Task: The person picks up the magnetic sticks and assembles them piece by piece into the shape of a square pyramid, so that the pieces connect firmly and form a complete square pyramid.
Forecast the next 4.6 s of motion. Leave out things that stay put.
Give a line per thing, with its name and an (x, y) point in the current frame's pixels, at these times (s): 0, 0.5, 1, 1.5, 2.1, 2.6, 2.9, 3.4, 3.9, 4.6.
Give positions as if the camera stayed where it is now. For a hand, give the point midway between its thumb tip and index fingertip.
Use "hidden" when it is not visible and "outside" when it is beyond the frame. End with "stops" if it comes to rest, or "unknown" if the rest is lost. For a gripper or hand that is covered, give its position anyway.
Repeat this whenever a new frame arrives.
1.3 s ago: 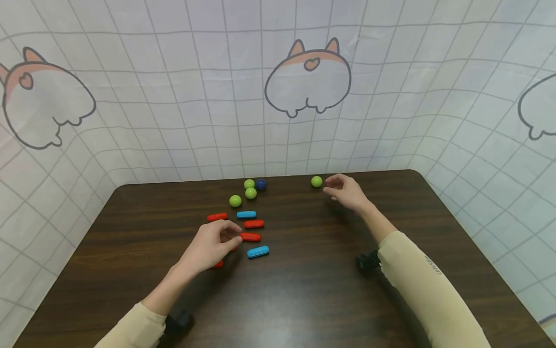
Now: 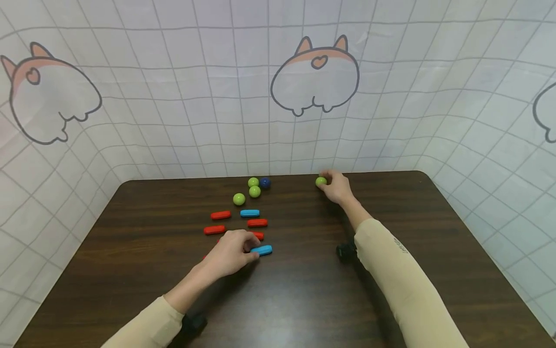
green magnetic ball: (321, 182) (321, 189) (320, 197) (320, 204) (317, 212) (314, 217) (311, 220) stops
light blue magnetic stick: (261, 250) (261, 250) (262, 250) (263, 250) (267, 249) (275, 239) (280, 234) (287, 227) (290, 225) (293, 223)
left hand: (259, 248) (262, 247) (263, 249) (263, 250) (267, 247) (274, 238) (278, 233) (286, 226) (289, 224) (290, 219)
right hand: (318, 179) (317, 186) (316, 193) (316, 201) (314, 209) (311, 215) (309, 217) (305, 219) stops

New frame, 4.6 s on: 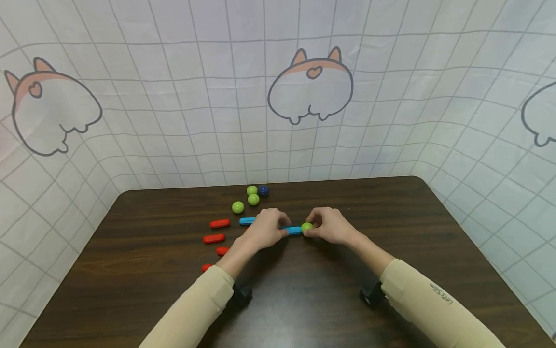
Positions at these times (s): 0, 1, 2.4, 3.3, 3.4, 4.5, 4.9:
green magnetic ball: (238, 208) (238, 208) (238, 206) (238, 207) (239, 207) (264, 216) (274, 221)
left hand: (289, 227) (253, 202) (240, 202) (241, 203) (242, 203) (266, 213) (275, 218)

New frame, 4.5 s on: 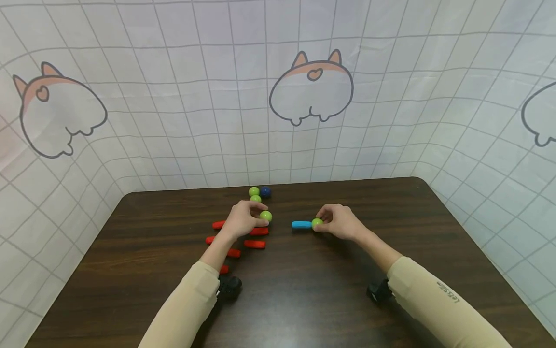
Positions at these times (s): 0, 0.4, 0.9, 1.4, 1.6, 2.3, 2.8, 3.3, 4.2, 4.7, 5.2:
green magnetic ball: (317, 224) (316, 223) (315, 222) (312, 221) (312, 221) (315, 223) (318, 228) (316, 239) (321, 240) (324, 244) (324, 246)
light blue magnetic stick: (301, 224) (302, 224) (300, 223) (297, 223) (297, 223) (299, 224) (303, 225) (307, 226) (314, 227) (317, 230) (319, 232)
green magnetic ball: (266, 217) (275, 221) (279, 223) (281, 224) (282, 224) (284, 224) (287, 221) (299, 214) (307, 213) (312, 218) (314, 218)
left hand: (268, 214) (277, 219) (281, 221) (282, 222) (283, 222) (276, 220) (267, 223) (261, 218) stops
right hand: (314, 221) (314, 220) (313, 220) (309, 219) (309, 219) (312, 221) (315, 226) (318, 233) (308, 214) (312, 219) (313, 220)

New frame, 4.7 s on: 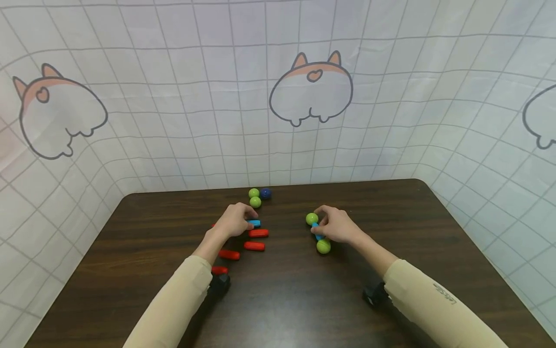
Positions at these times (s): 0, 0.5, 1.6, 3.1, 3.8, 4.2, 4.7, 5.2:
green magnetic ball: (323, 246) (324, 248) (323, 252) (314, 254) stops
light blue magnetic stick: (253, 223) (255, 219) (278, 219) (291, 226) stops
left hand: (256, 220) (258, 217) (281, 218) (293, 224) (293, 221) (281, 215) (266, 215) (258, 203)

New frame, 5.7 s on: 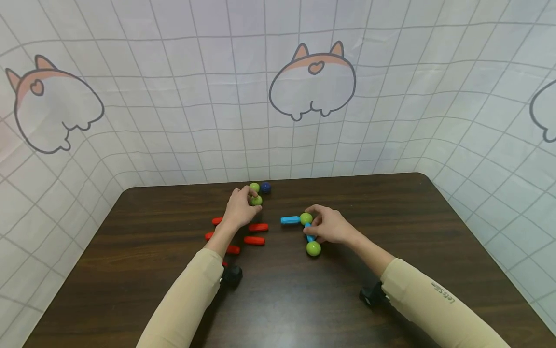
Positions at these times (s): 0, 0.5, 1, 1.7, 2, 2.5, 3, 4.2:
green magnetic ball: (313, 248) (313, 248) (313, 248) (312, 245) (312, 245) (312, 244) (312, 246) (288, 258)
light blue magnetic stick: (309, 233) (309, 233) (310, 232) (309, 230) (309, 229) (309, 229) (311, 233) (302, 248)
green magnetic ball: (306, 218) (306, 219) (306, 219) (306, 216) (306, 215) (307, 215) (309, 217) (316, 241)
light blue magnetic stick: (290, 220) (290, 220) (290, 219) (291, 216) (291, 216) (291, 216) (293, 217) (306, 226)
green magnetic ball: (256, 200) (259, 206) (265, 211) (270, 214) (273, 216) (275, 217) (277, 216) (297, 216)
left hand: (260, 201) (262, 203) (267, 208) (272, 213) (275, 214) (275, 215) (264, 218) (257, 238)
right hand: (303, 220) (303, 220) (304, 219) (304, 217) (304, 216) (304, 216) (305, 217) (316, 233)

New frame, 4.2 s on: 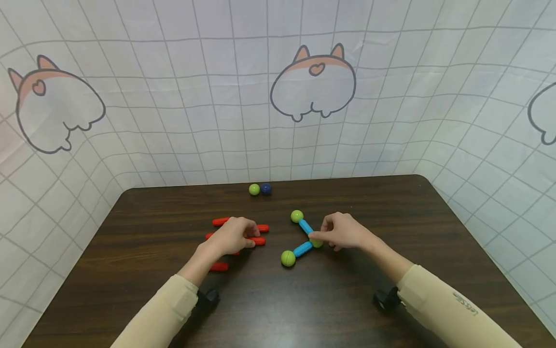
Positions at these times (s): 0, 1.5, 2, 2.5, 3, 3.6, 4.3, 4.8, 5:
green magnetic ball: (316, 242) (317, 250) stops
light blue magnetic stick: (306, 227) (312, 234) stops
green magnetic ball: (297, 217) (307, 221) stops
red magnetic stick: (256, 241) (278, 237) (289, 229) (291, 225) stops
left hand: (256, 239) (280, 234) (291, 226) (292, 223) (293, 222) (285, 211) (258, 191) (257, 192) (255, 195)
right hand: (316, 234) (307, 223) stops

